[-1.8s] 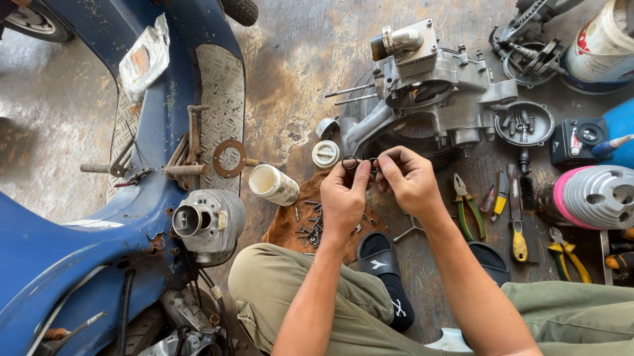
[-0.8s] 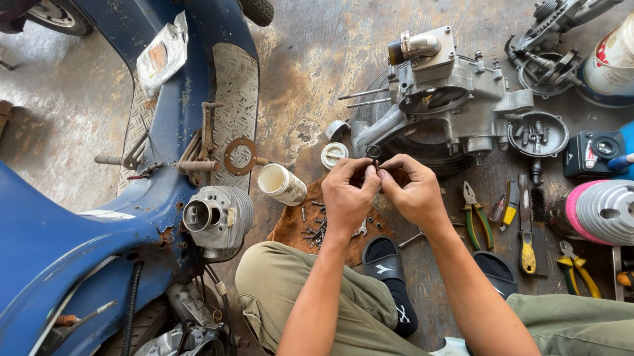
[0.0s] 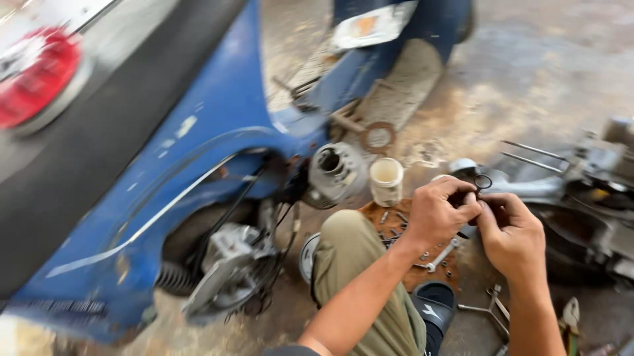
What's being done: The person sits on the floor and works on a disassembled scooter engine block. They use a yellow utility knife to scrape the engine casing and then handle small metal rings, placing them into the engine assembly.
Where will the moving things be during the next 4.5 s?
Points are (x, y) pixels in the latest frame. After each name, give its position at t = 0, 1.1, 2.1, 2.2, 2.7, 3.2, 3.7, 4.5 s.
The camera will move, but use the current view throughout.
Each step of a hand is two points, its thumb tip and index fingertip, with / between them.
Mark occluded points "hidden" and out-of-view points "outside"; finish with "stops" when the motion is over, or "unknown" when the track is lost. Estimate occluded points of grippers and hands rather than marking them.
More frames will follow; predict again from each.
small dark metal ring: (482, 182) (475, 192) (474, 185) (474, 185) (469, 183) (471, 181) (471, 183) hidden
left hand: (473, 199)/(472, 190) (467, 212)/(461, 203) (469, 200)/(466, 189) (469, 199)/(467, 188) (458, 202)/(457, 191) (461, 201)/(459, 189) (464, 200)/(461, 190) (474, 203)/(470, 192)
right hand: (481, 208)/(481, 202) (473, 218)/(469, 209) (478, 210)/(474, 201) (478, 209)/(475, 200) (468, 210)/(463, 201) (471, 209)/(468, 200) (474, 210)/(470, 201) (482, 211)/(477, 202)

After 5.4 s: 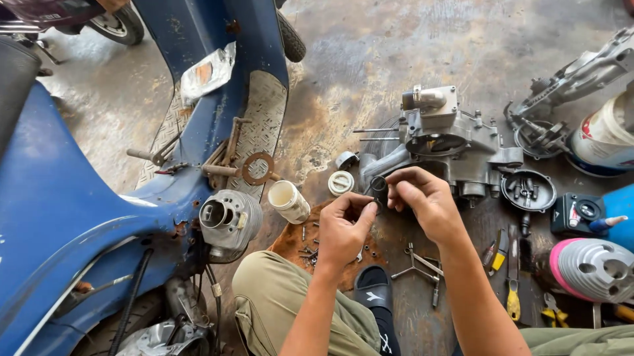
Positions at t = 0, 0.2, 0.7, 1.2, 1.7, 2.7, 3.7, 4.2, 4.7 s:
small dark metal ring: (378, 184) (383, 190) (388, 197) (385, 200) (410, 211) hidden hidden hidden hidden
small dark metal ring: hidden (383, 212) (383, 222) (380, 223) (403, 201) (436, 194) (438, 197) hidden hidden
left hand: (373, 207)/(373, 205) (378, 213)/(379, 210) (378, 221)/(380, 220) (376, 221)/(378, 220) (406, 199)/(404, 196) (434, 193)/(436, 190) (440, 191)/(441, 188) stops
right hand: (402, 184)/(390, 182) (383, 201)/(385, 203) (379, 203)/(377, 200) (401, 177)/(385, 199) (413, 208)/(411, 205) (438, 211)/(434, 211) (434, 205)/(431, 210) (434, 198)/(434, 203) (433, 198)/(432, 203)

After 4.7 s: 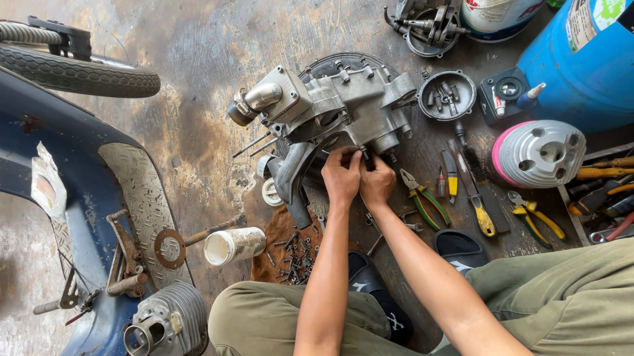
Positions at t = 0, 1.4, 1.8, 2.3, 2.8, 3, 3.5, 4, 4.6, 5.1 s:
grey aluminium engine casing: (332, 117) (331, 103) (321, 103) (322, 100) (325, 102) (324, 103) (322, 108) (320, 110) (321, 107) (326, 106)
left hand: (359, 152)/(355, 149) (355, 143)/(350, 135) (355, 141)/(354, 135) (354, 146)/(352, 132) (361, 150)/(356, 136) (360, 146)/(356, 134) (368, 149)/(361, 138) (362, 145)/(362, 137) (351, 144)/(351, 134) (364, 146)/(360, 136)
right hand: (360, 156)/(364, 160) (380, 137)/(379, 125) (364, 134)/(365, 128) (377, 135)/(368, 125) (371, 138)/(367, 119) (371, 138)/(367, 120) (373, 138)/(367, 122) (371, 143)/(363, 126) (374, 135)/(365, 124) (372, 140)/(369, 125)

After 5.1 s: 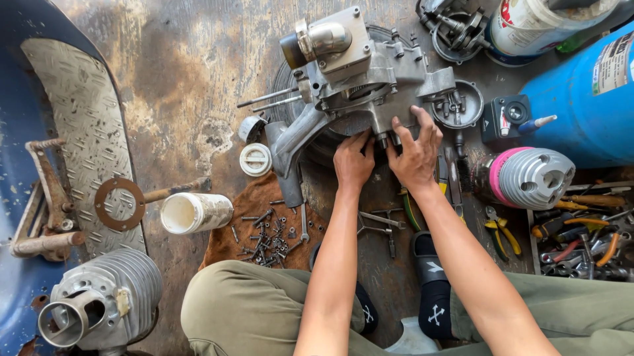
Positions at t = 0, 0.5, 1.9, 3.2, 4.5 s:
left hand: (371, 140)/(371, 129) (374, 138)/(370, 130) (378, 141)/(371, 129) (370, 138)/(369, 126) (382, 120)/(363, 129)
right hand: (387, 136)/(394, 120) (386, 134)/(393, 122) (390, 123)/(395, 124) (389, 136)/(396, 113) (417, 114)/(424, 112)

